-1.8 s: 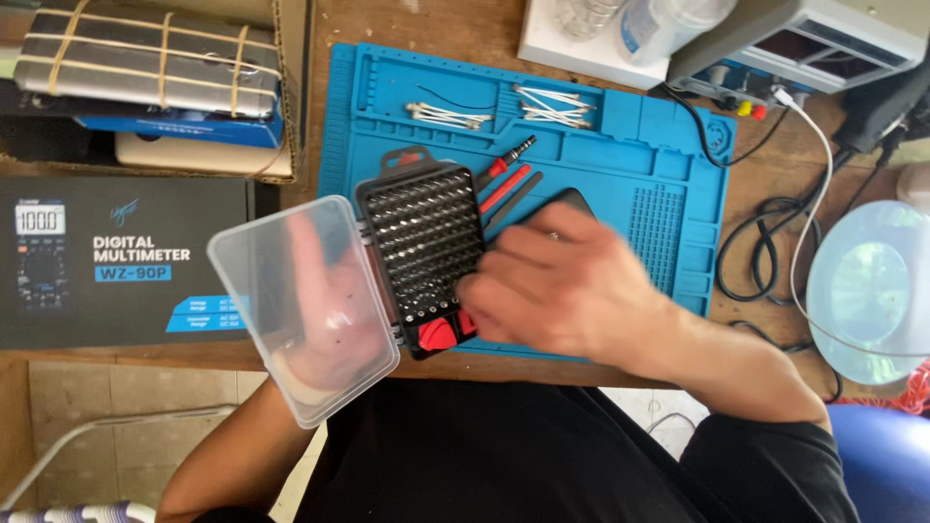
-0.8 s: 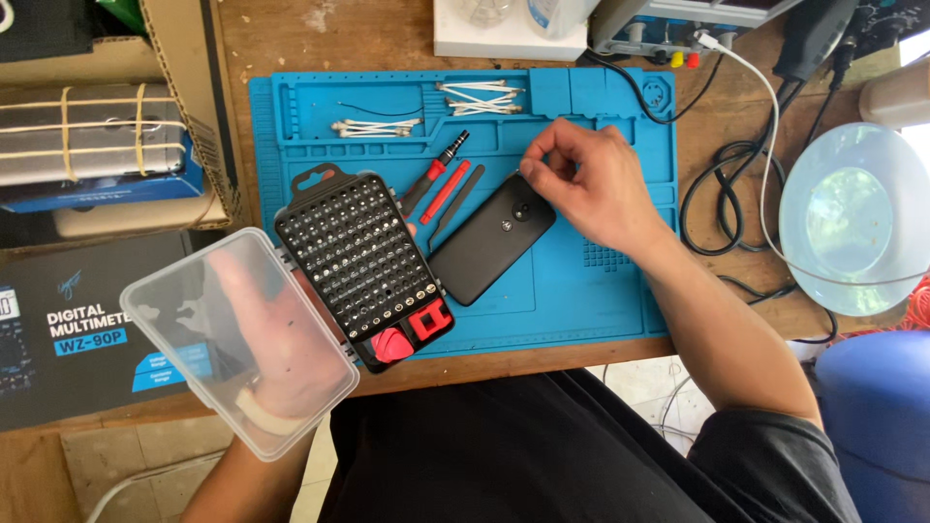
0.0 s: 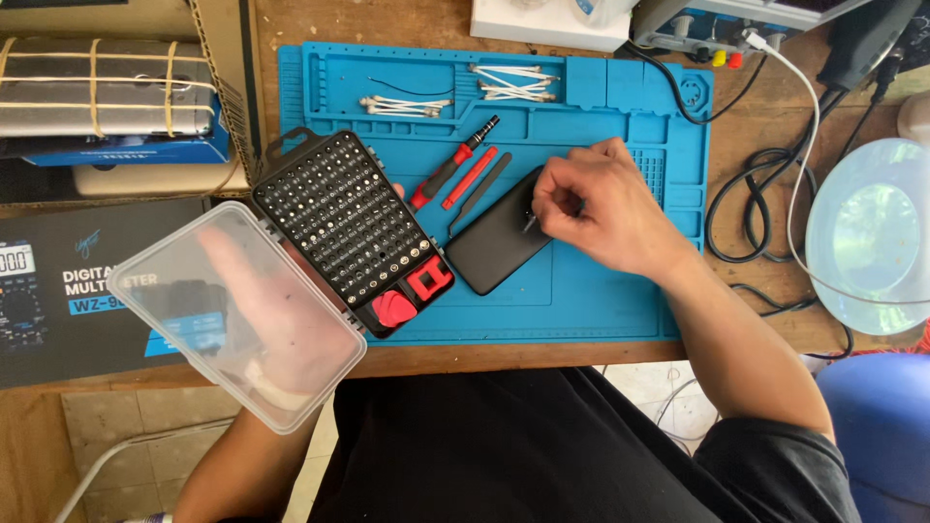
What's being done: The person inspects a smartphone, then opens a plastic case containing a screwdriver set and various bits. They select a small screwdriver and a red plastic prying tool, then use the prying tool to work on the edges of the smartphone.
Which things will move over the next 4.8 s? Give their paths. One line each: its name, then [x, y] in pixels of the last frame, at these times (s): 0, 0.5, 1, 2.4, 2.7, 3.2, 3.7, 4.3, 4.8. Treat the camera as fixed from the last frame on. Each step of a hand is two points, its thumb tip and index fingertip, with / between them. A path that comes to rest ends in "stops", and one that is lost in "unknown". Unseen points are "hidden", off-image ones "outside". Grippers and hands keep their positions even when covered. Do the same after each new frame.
screwdriver bit case with clear lid: [353, 232] [363, 238] [388, 254] [395, 260] [405, 260] [415, 254] [404, 262] [400, 257] [377, 224]
red square magnetizer block: [429, 278] [435, 286] [447, 313] [440, 323] [448, 325] [456, 321] [451, 326] [449, 316] [447, 263]
left hand: [201, 228]/[330, 155] [216, 239]/[327, 157] [227, 242]/[353, 165] [242, 243]/[357, 233] [256, 242]/[380, 193] [273, 238]/[351, 224] [333, 238]/[381, 221] [323, 230]/[375, 208] [268, 237]/[325, 188]
right hand: [548, 217]/[550, 225] [527, 218]/[543, 220] [524, 221]/[546, 227] [384, 264]/[423, 272] [392, 256]/[425, 281] [508, 181]/[517, 182] [455, 262]/[446, 236] [412, 282]/[453, 285] [440, 320]/[467, 282]

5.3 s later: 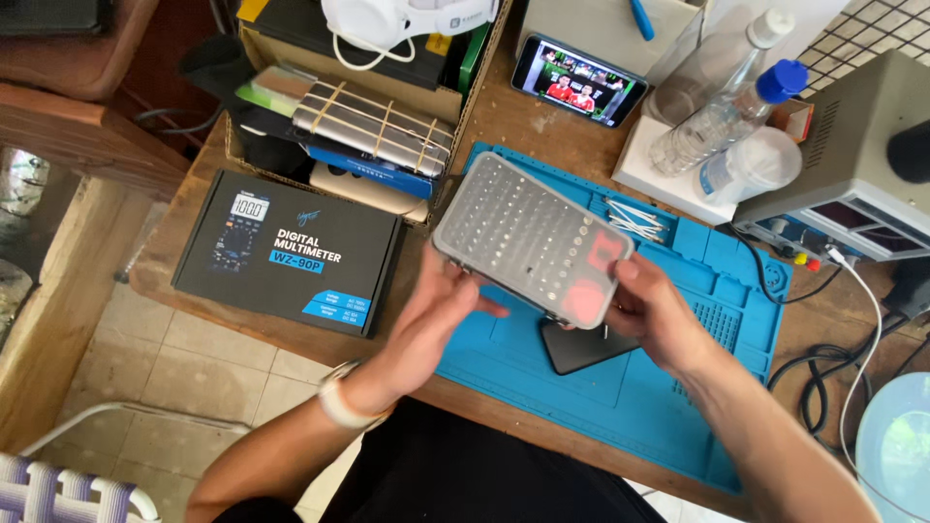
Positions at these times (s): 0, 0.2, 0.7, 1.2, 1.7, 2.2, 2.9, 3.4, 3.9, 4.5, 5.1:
screwdriver bit case with clear lid: [532, 240] [468, 201] [349, 111] stops
small silver screwdriver bit: [604, 331] [604, 331] [604, 331] [604, 331] [604, 331] [604, 331] [604, 331] [604, 331] [604, 331] [626, 312] [632, 314]
red square magnetizer block: [606, 251] [550, 194] [425, 101] stops
left hand: [471, 294]/[462, 224] [412, 272]/[341, 146] [301, 157]/[256, 95] [303, 171]/[224, 92] [576, 285]/[566, 237] [681, 266]/[688, 232] [584, 374]/[596, 301] [590, 380]/[604, 298] [588, 382]/[604, 299] [584, 321]/[584, 260] [552, 275]/[567, 247]
right hand: [618, 270]/[586, 285] [565, 210]/[526, 197] [420, 158]/[441, 86] [453, 211]/[470, 122] [451, 413]/[492, 413] [494, 401]/[520, 406] [683, 316]/[682, 308] [676, 315]/[674, 308] [596, 340]/[628, 330] [640, 321]/[649, 324] [648, 320]/[658, 319]

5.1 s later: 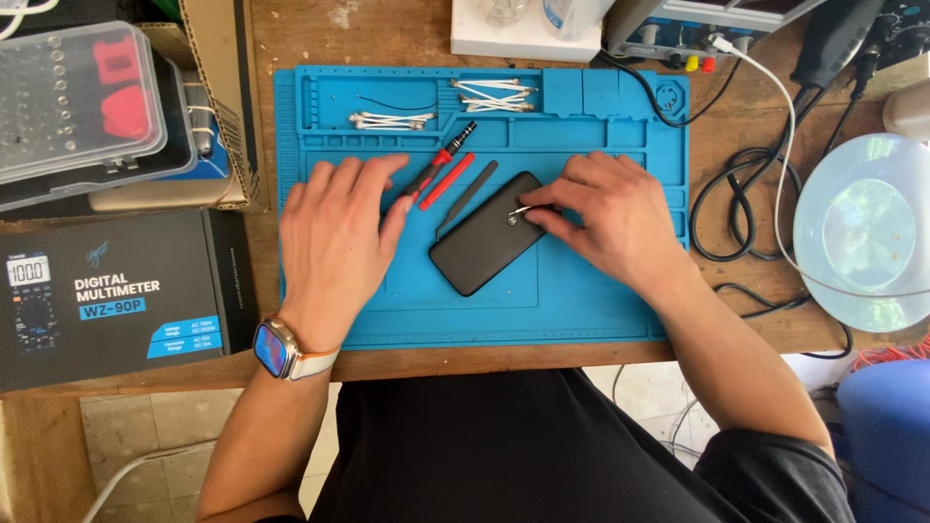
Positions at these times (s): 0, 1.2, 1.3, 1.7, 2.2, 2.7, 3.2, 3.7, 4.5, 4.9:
screwdriver bit case with clear lid: [55, 105] [55, 105] [55, 105] [55, 105] [60, 105] [157, 144] [458, 258] [439, 260] [445, 265] [441, 272]
small silver screwdriver bit: [520, 211] hidden hidden hidden hidden hidden [590, 212] stops
red square magnetizer block: [116, 60] [116, 60] [116, 60] [116, 60] [112, 53] [233, 120] [517, 306] [498, 309] [486, 324] [480, 323]
left hand: [408, 208]/[405, 170] [485, 300]/[486, 211] [487, 304]/[485, 215] [464, 312]/[464, 238] [65, 205]/outside [142, 201]/[115, 172] [429, 314]/[445, 306] [339, 222]/[439, 185] [355, 221]/[436, 206] [363, 224]/[440, 201]
right hand: [530, 215]/[538, 210] [533, 241]/[547, 188] [532, 246]/[541, 188] [539, 234]/[534, 189] [532, 225]/[525, 195] [528, 235]/[521, 200] [499, 277]/[466, 217] [479, 281]/[469, 230] [490, 287]/[497, 267] [495, 333]/[488, 296]

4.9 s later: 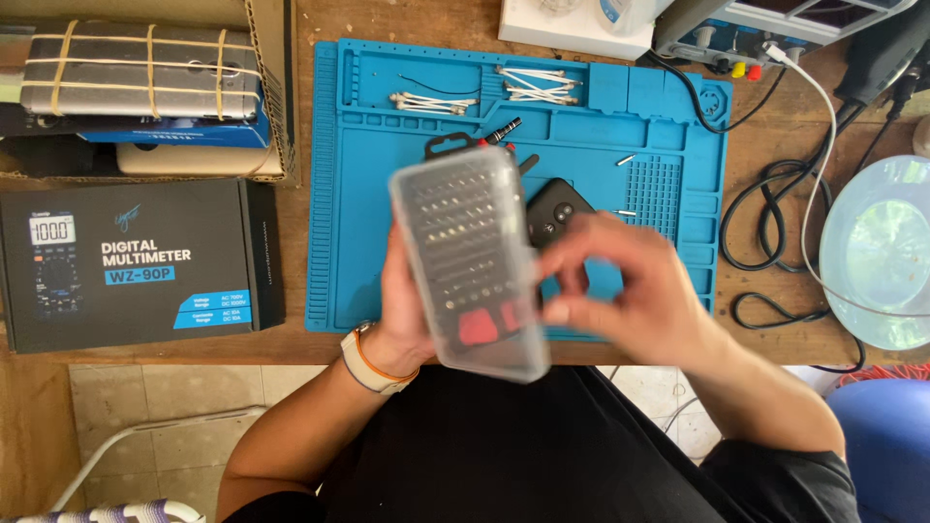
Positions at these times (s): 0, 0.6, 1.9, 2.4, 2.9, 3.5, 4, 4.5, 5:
screwdriver bit case with clear lid: [468, 261] [465, 237] [454, 234] [447, 234] [438, 239] [453, 237] stops
red square magnetizer block: [513, 315] [512, 307] [513, 308] [569, 255] [581, 164] stops
red triangular prying pick: hidden hidden hidden hidden hidden hidden [484, 321] [502, 300] [511, 294]
left hand: [407, 206]/[483, 189] [399, 202]/[493, 180] [384, 208]/[457, 201] [377, 202]/[468, 174] [379, 200]/[466, 162] [381, 210]/[473, 193] [389, 207]/[456, 201] [381, 209]/[459, 192] [401, 189]/[456, 186]
right hand: [543, 327]/[535, 289] [513, 332]/[532, 320] [519, 302]/[547, 308] [572, 274]/[581, 254] [596, 168]/[609, 155] [515, 335]/[524, 296] [491, 336]/[482, 314] [512, 302]/[507, 306] [517, 294]/[539, 302]

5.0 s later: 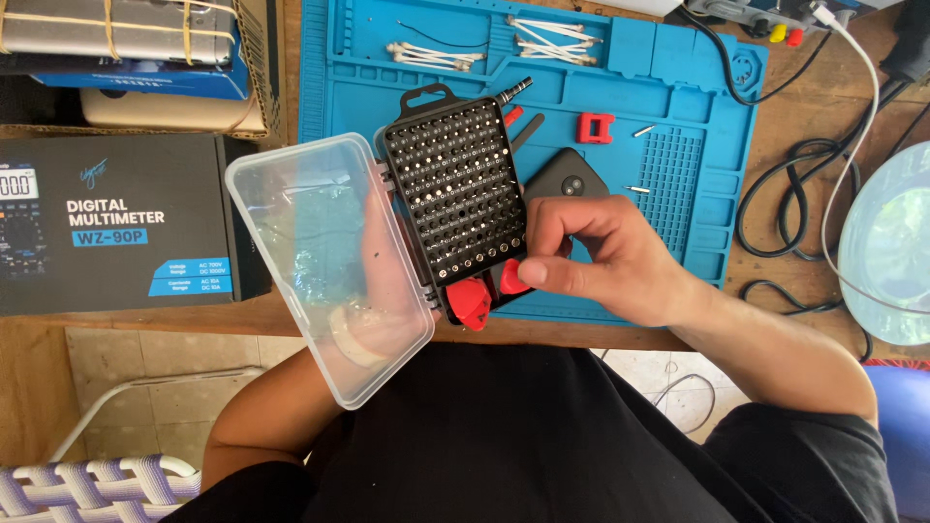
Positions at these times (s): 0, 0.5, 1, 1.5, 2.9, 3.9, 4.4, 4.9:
screwdriver bit case with clear lid: [458, 203] [457, 207] [433, 212] [443, 213] [488, 224] [387, 100] [87, 12] [90, 9]
red triangular prying pick: [513, 276] [516, 271] [629, 180] stops
left hand: [397, 156]/[458, 155] [397, 158]/[450, 151] [381, 166]/[480, 135] [382, 165]/[492, 132] [415, 210]/[482, 189] [330, 227]/[406, 185] [348, 227]/[421, 156] [370, 231]/[439, 170]
right hand: [520, 278]/[543, 287] [521, 268]/[539, 276] [643, 173]/[649, 192] [686, 206]/[685, 82] [543, 242]/[510, 158] [384, 234]/[365, 64] [81, 131]/outside [142, 154]/outside

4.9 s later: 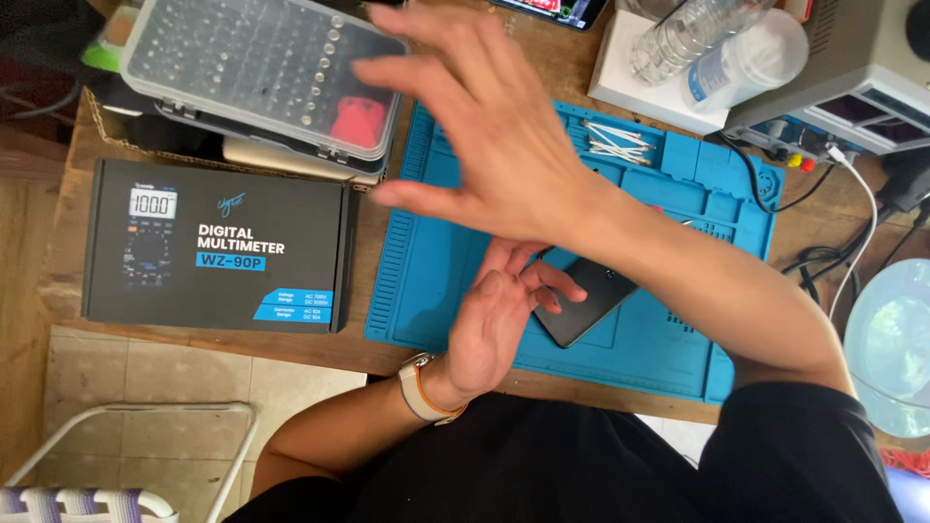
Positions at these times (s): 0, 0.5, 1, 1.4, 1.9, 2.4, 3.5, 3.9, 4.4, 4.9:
black smartphone: [584, 298] [584, 298] [584, 298] [586, 287] [572, 269] [591, 296] [506, 272] [516, 269] [506, 280] [514, 280]
red triangular prying pick: [677, 257] [677, 257] [677, 257] [677, 257] [677, 257] [677, 257] [677, 257] [655, 268] [693, 325] [569, 290]
left hand: [496, 281]/[549, 237] [566, 298]/[591, 284] [606, 342]/[641, 258] [609, 346]/[672, 265] [585, 292]/[628, 267] [623, 303]/[649, 293] [563, 255]/[551, 241] [581, 268]/[570, 247] [574, 267]/[558, 246] [566, 266]/[551, 255]
right hand: [372, 202]/[367, 82] [681, 287]/[672, 232] [713, 314]/[716, 245] [671, 289]/[694, 249] [663, 293]/[686, 240] [673, 309]/[672, 290] [670, 276]/[689, 259] [659, 278]/[675, 273] [701, 325]/[708, 334] [582, 304]/[577, 295]

